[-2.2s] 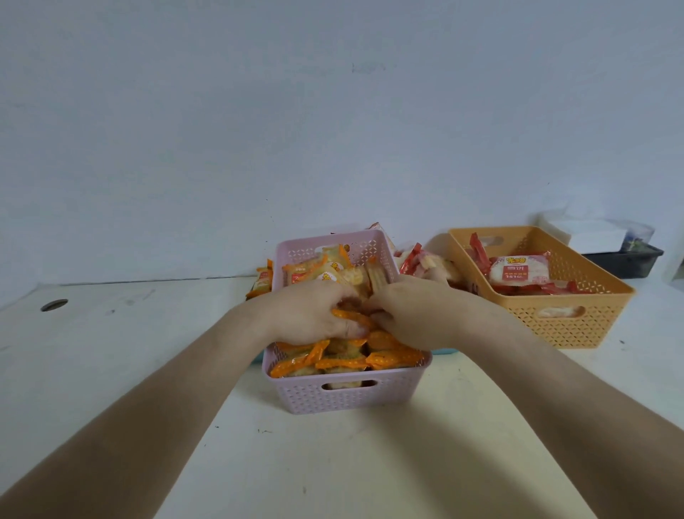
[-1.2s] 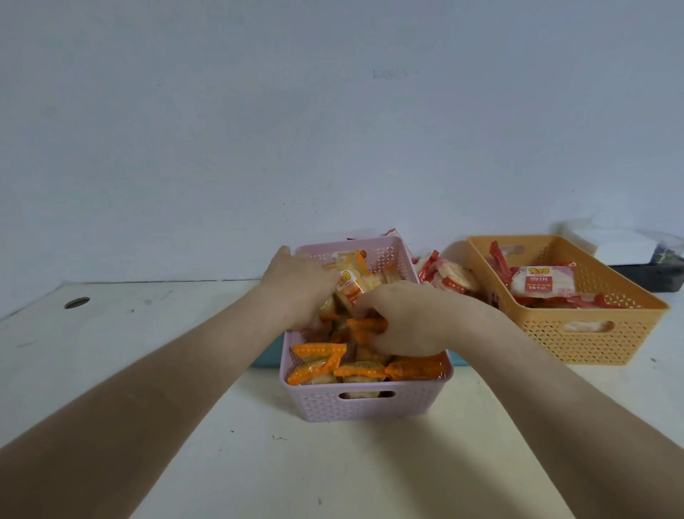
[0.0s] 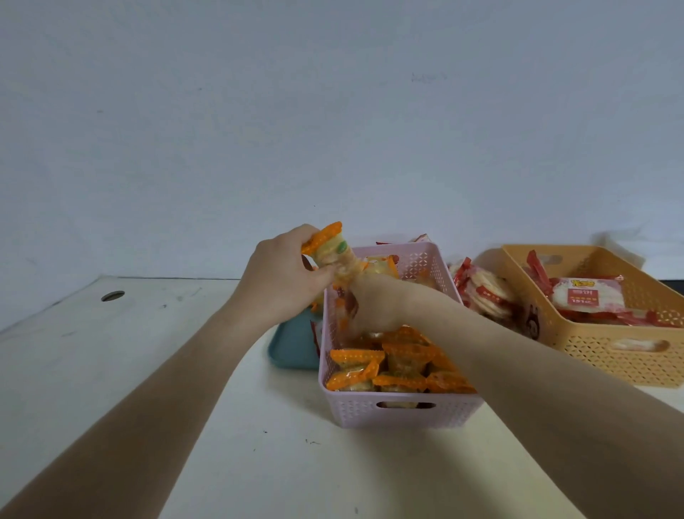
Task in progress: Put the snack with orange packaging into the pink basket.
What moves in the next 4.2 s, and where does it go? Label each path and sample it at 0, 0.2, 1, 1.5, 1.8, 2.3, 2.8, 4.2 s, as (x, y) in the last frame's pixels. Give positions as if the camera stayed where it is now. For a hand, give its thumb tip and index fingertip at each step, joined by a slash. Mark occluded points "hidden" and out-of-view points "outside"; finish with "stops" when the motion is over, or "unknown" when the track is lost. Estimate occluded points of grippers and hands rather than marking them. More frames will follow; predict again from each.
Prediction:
orange snack packet: (329, 248) (326, 260) (349, 293) (363, 311) (357, 315) stops
orange snack packet: (344, 310) (361, 300) (362, 287) (410, 310) (408, 319) (402, 318) (402, 318) (407, 312)
left hand: (339, 261)/(333, 248) (336, 276)/(332, 259) (367, 305)/(366, 271) (367, 314)/(357, 322) (377, 291)/(365, 303) (385, 317)/(391, 312) (363, 315)/(366, 315) (370, 310)/(375, 317)
right hand: (339, 334)/(349, 319) (364, 285)/(370, 287) (355, 305)/(350, 294) (416, 296)/(396, 290) (395, 300)/(389, 311) (430, 298)/(417, 292) (425, 292)/(415, 296) (397, 312)/(383, 301)

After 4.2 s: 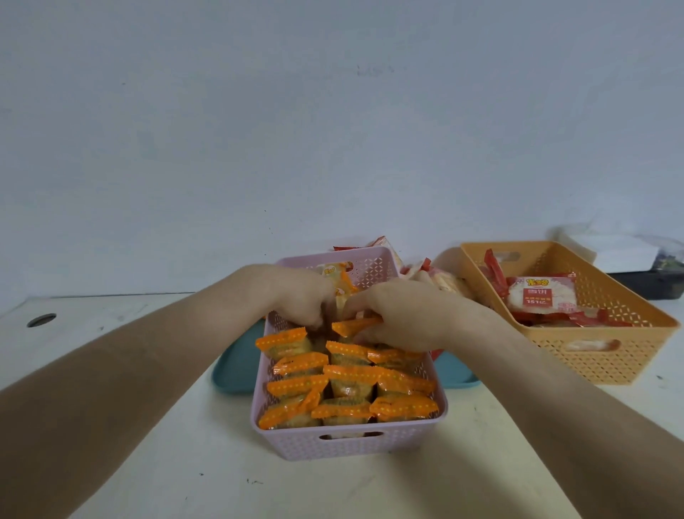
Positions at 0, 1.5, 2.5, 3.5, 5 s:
orange snack packet: (357, 326) (343, 398) stops
orange snack packet: hidden (298, 316) hidden hidden (287, 391)
orange snack packet: hidden (338, 304) (346, 306) (344, 315) (333, 317)
left hand: (321, 324)/(328, 330) (304, 297)/(319, 303) (352, 308)/(320, 336) (353, 324)/(353, 306) (322, 305)/(331, 278)
right hand: (345, 328)/(332, 315) (337, 293)/(321, 278) (363, 282)/(340, 276) (385, 297)/(370, 305) (329, 295)/(333, 295)

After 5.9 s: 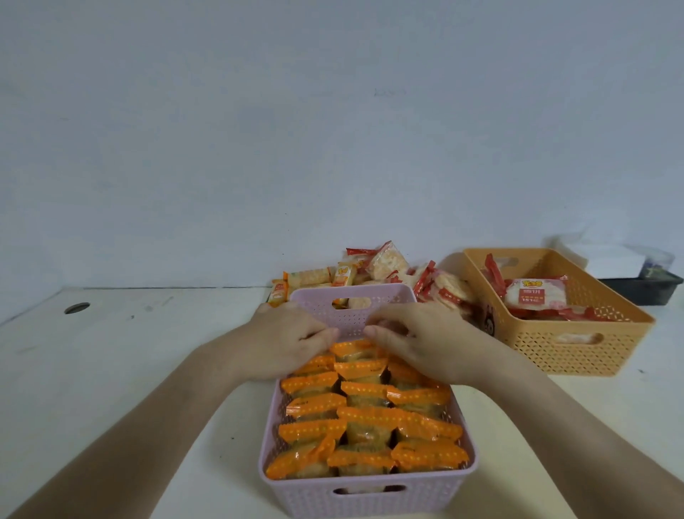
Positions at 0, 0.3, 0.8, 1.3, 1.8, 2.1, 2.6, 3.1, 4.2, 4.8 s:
pink perforated basket: (363, 405) (371, 389) stops
orange snack packet: (317, 324) (312, 341) stops
orange snack packet: hidden hidden hidden (346, 259) (388, 285) (377, 328) (401, 332) stops
orange snack packet: hidden hidden hidden (322, 273) (337, 245) (372, 283) (385, 304) hidden hidden hidden
orange snack packet: hidden hidden hidden (300, 270) (308, 233) (344, 277) (337, 286) (362, 314) hidden (361, 334)
left hand: (339, 326)/(305, 351) (305, 252)/(319, 260) (332, 286)/(334, 278) (314, 286)/(309, 262) (342, 249)/(338, 237) (375, 304)/(367, 284) (369, 298)/(355, 270) (379, 331)/(378, 309) (386, 336)/(357, 353) (282, 258)/(291, 251)
right hand: (362, 325)/(360, 328) (406, 240)/(398, 239) (334, 290)/(335, 265) (355, 253)/(351, 243) (376, 275)/(362, 248) (377, 338)/(368, 311) (380, 309)/(369, 299) (376, 322)/(371, 319) (368, 318)/(371, 329) (336, 252)/(341, 257)

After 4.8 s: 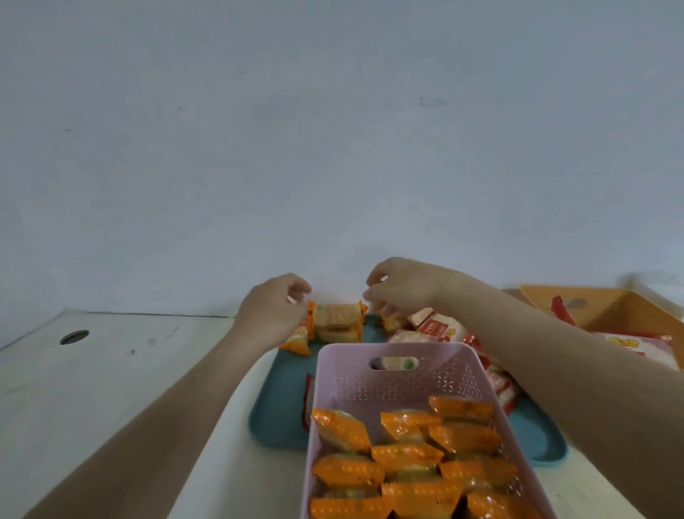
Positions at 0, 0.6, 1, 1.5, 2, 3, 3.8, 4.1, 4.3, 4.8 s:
orange snack packet: (298, 337) (299, 318) (300, 303) (351, 390) (349, 397) (344, 409) (344, 409) (344, 409) (344, 409) hidden
orange snack packet: (337, 316) (328, 308) (367, 280) (402, 382) (398, 389) (402, 394) (402, 394) (402, 394) (402, 394) hidden
orange snack packet: hidden hidden (310, 334) (310, 334) (310, 334) (310, 334) (309, 308) (315, 296) (341, 334) (348, 401)
orange snack packet: hidden hidden (347, 325) (347, 325) (347, 325) (347, 325) (343, 306) (383, 296) (397, 337) (381, 366)
left hand: (302, 299)/(313, 289) (314, 333)/(316, 323) (319, 307)/(300, 284) (368, 396)/(386, 363) (385, 400)/(376, 400) (329, 391)/(330, 378) (313, 303)/(310, 298) (288, 256)/(307, 277) (347, 287)/(344, 311) (367, 374)/(366, 366)
right hand: (368, 295)/(372, 300) (333, 327)/(338, 288) (384, 277)/(370, 246) (404, 384)/(379, 365) (377, 421)/(372, 374) (354, 344)/(338, 308) (333, 294)/(341, 315) (386, 271)/(383, 288) (397, 312)/(387, 309) (407, 349)/(384, 328)

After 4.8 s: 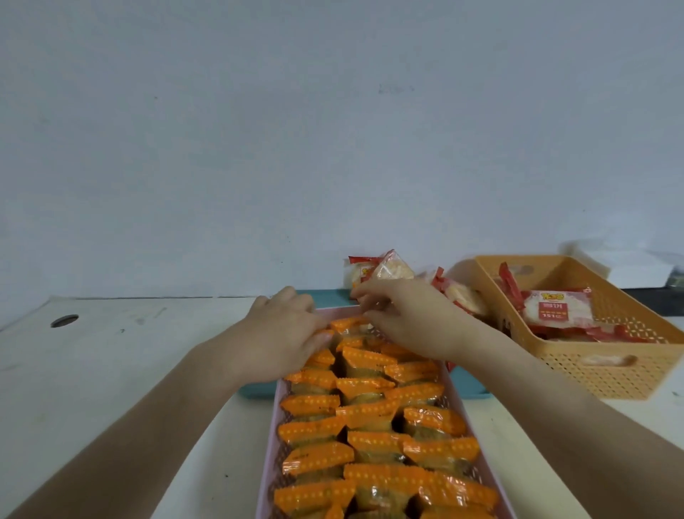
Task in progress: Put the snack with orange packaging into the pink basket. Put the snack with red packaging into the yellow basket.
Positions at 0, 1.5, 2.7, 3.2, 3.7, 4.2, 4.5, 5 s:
pink perforated basket: (374, 428) (374, 428) (374, 428) (374, 428) (326, 448) (218, 397) (168, 379) (179, 349)
orange snack packet: (321, 356) (243, 384) hidden hidden hidden hidden hidden hidden
orange snack packet: (349, 327) (292, 368) hidden hidden hidden hidden hidden hidden
left hand: (334, 329)/(334, 325) (360, 288)/(358, 289) (347, 363)/(349, 334) (351, 384)/(346, 336) (264, 374)/(255, 338) (162, 345)/(163, 311) (96, 336)/(110, 315) (193, 382)/(199, 342)
right hand: (366, 305)/(348, 290) (386, 277)/(385, 266) (350, 335)/(346, 342) (341, 347)/(342, 339) (386, 377)/(381, 414) (294, 331)/(286, 367) (221, 320)/(212, 352) (231, 315)/(231, 333)

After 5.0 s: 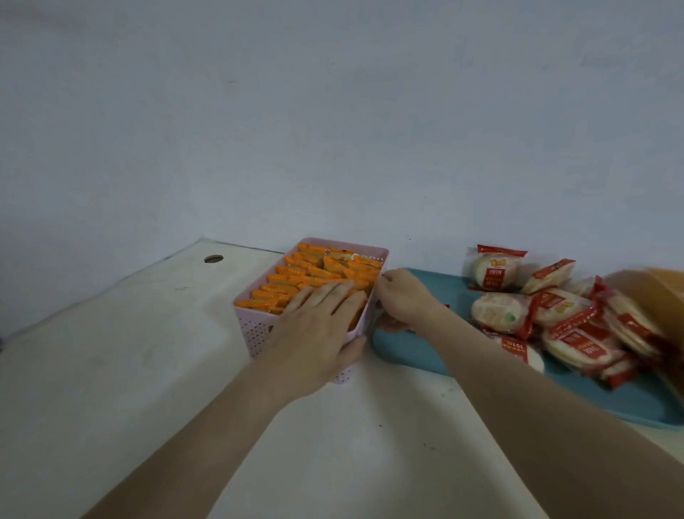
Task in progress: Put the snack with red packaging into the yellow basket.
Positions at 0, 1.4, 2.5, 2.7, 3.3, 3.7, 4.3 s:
pink perforated basket: (312, 302) (316, 281) stops
yellow perforated basket: (668, 310) (668, 310) (668, 310) outside (608, 363) (620, 380) (620, 380)
red and white rice cracker packet: (635, 325) (581, 328) outside (624, 329) stops
red and white rice cracker packet: (581, 345) (526, 338) outside (533, 310) stops
red and white rice cracker packet: hidden hidden hidden hidden (598, 374) (630, 401) (597, 401)
left hand: (361, 333)/(358, 298) (537, 366)/(538, 307) outside outside (529, 324)/(534, 288) outside/(651, 406) (571, 404)/(630, 401)
right hand: (380, 280)/(373, 297) (561, 362)/(586, 294) outside outside (674, 349)/(656, 309) (673, 412)/(675, 414) (644, 397)/(639, 394)

